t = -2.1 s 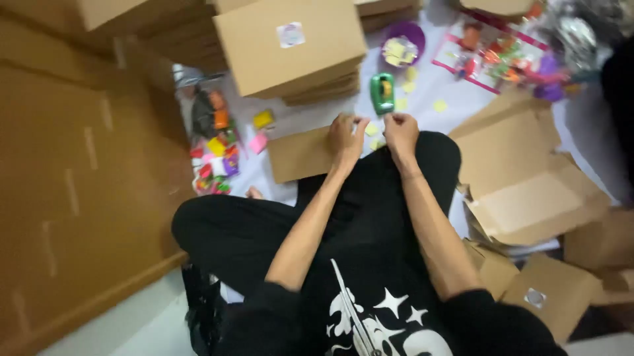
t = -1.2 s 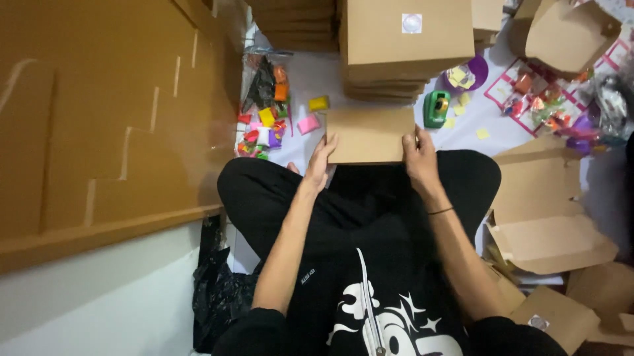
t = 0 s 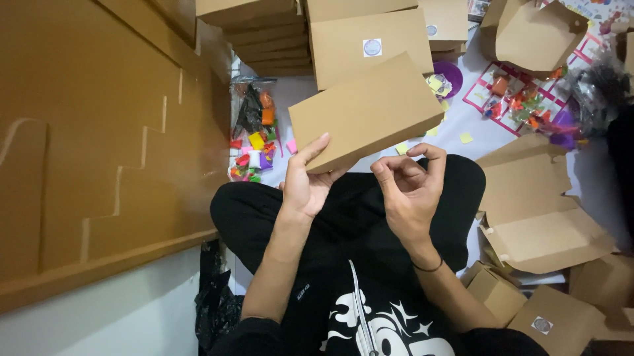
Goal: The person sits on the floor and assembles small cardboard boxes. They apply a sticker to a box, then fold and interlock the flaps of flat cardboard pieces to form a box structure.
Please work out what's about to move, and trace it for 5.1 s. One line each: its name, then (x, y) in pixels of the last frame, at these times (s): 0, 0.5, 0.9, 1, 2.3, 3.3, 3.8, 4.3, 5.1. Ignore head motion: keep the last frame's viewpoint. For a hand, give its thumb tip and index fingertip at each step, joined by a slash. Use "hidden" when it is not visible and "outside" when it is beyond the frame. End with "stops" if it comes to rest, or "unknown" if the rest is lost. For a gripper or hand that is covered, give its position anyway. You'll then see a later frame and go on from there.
left hand: (325, 136)/(324, 131) (328, 142)/(331, 137) (329, 141)/(331, 136) (327, 141)/(329, 135) (326, 141)/(341, 134) (325, 134)/(324, 127) (331, 137)/(328, 125) (333, 142)/(329, 131) (331, 149)/(329, 136)

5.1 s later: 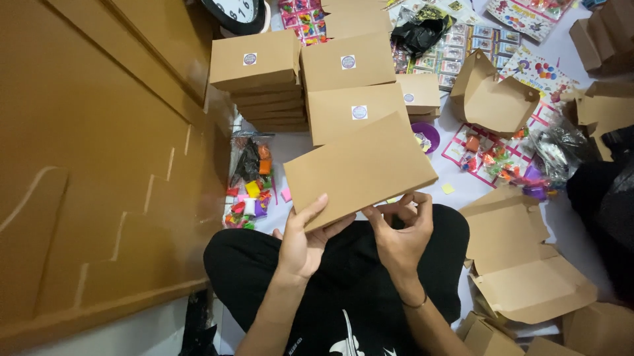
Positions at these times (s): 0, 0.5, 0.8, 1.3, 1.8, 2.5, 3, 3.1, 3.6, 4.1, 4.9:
small closed cardboard box: (360, 170) (369, 179) (352, 192) (335, 206) (336, 206) (339, 203) (336, 207) (336, 207) (324, 214) (321, 211) (305, 205)
purple bowl of stickers: (426, 137) (426, 137) (426, 137) (426, 137) (426, 137) (426, 123) (437, 131) (433, 134) (428, 141) (364, 181) (350, 182)
left hand: (324, 197)/(322, 185) (327, 209)/(328, 195) (318, 221)/(307, 201) (323, 219)/(305, 212) (322, 218)/(300, 211) (324, 216)/(300, 208) (319, 219)/(293, 211) (315, 219)/(293, 211) (307, 225)/(285, 216) (309, 224)/(293, 216) (321, 211)/(323, 209)
right hand: (363, 205)/(400, 203) (358, 222)/(388, 208) (406, 222)/(405, 207) (361, 206)/(362, 199) (421, 146)/(422, 137) (419, 137)/(419, 136) (425, 138)/(426, 138) (432, 139)/(444, 140) (429, 157)/(429, 155) (378, 192)/(377, 191) (349, 204)/(352, 201)

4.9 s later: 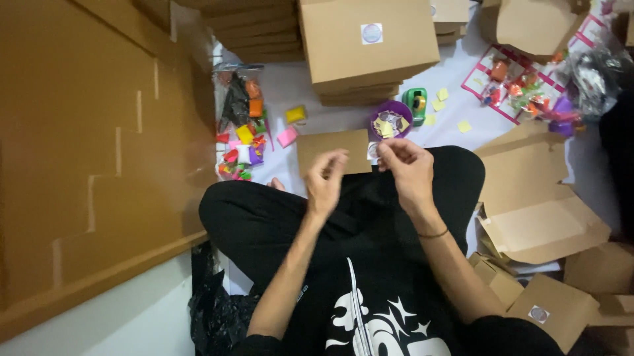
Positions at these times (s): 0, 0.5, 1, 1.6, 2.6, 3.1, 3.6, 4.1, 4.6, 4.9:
square sticker with round purple logo: (373, 151) (361, 165) (360, 175) (366, 187) (367, 193) (373, 180) (359, 174) (369, 178) (367, 201) (373, 223)
left hand: (345, 156)/(345, 153) (363, 168)/(360, 161) (353, 174)/(352, 169) (362, 180)/(361, 172) (363, 180)/(361, 191) (367, 169)/(349, 153) (357, 175)/(366, 174) (364, 182)/(368, 173) (373, 199)/(367, 195) (376, 207)/(377, 213)
right hand: (378, 147)/(381, 143) (368, 162)/(368, 153) (368, 174)/(369, 167) (373, 196)/(370, 176) (370, 195)/(364, 191) (370, 186)/(372, 182) (367, 186)/(367, 176) (368, 171)/(369, 168) (364, 188)/(368, 191) (371, 208)/(375, 209)

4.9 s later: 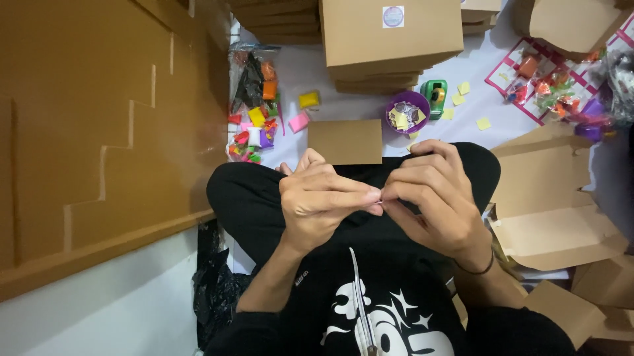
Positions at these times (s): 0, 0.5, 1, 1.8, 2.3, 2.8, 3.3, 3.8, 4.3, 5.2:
square sticker with round purple logo: (379, 202) (386, 212) (387, 211) (391, 207) (389, 209) (388, 211) (391, 213) (389, 217) stops
left hand: (383, 185)/(384, 191) (378, 209)/(384, 207) (382, 213)/(382, 213) (392, 216)/(389, 207) (380, 211)/(384, 209) (379, 212)/(384, 215) (382, 216)/(388, 213) (381, 223)/(384, 219) (382, 222)/(385, 224) (387, 228)/(383, 223)
right hand: (378, 187)/(382, 188) (382, 207)/(394, 205) (385, 207)/(397, 215) (398, 199)/(397, 206) (383, 203)/(396, 210) (394, 202)/(394, 214) (383, 203)/(397, 211) (383, 202)/(401, 213) (378, 210)/(398, 220) (374, 211)/(394, 218)

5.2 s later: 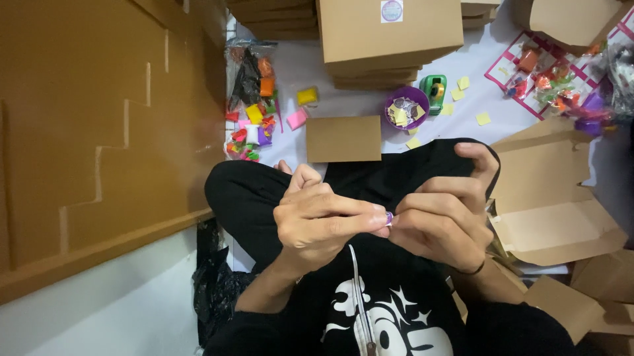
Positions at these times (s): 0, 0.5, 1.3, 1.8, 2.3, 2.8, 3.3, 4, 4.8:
square sticker with round purple logo: (388, 219) (391, 221) (388, 215) (390, 219) (391, 224) (391, 222) (390, 219) (389, 185) (346, 143)
left hand: (387, 227)/(383, 222) (385, 228)/(385, 223) (380, 221)/(387, 220) (389, 222)/(391, 224) (389, 226)/(390, 228) (384, 221)/(390, 234) (393, 226)/(388, 224) (392, 172)/(395, 172) (342, 137)/(340, 140)
right hand: (374, 210)/(394, 217) (394, 214)/(399, 225) (381, 208)/(391, 209) (379, 213)/(392, 212) (381, 215)/(400, 217) (377, 217)/(388, 215) (387, 207)/(397, 218) (387, 170)/(395, 175) (365, 141)/(367, 144)

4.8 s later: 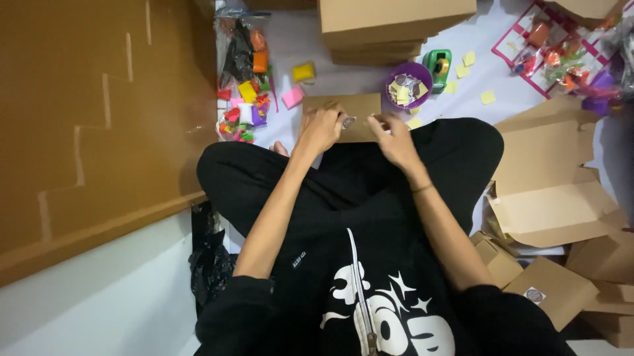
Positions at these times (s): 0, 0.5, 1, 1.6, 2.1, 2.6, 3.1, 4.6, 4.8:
left hand: (344, 114)/(342, 118) (345, 116)/(342, 120) (344, 119)/(339, 122) (344, 118)/(339, 120) (341, 118)/(337, 126) (342, 120)/(336, 124) (342, 121)/(329, 114) (341, 119)/(331, 106) (340, 118)/(330, 107)
right hand: (368, 120)/(371, 122) (356, 131)/(358, 128) (355, 131)/(358, 132) (355, 132)/(358, 132) (354, 131)/(357, 132) (356, 131)/(357, 133) (356, 132)/(358, 133) (372, 117)/(372, 112) (391, 106)/(385, 103)

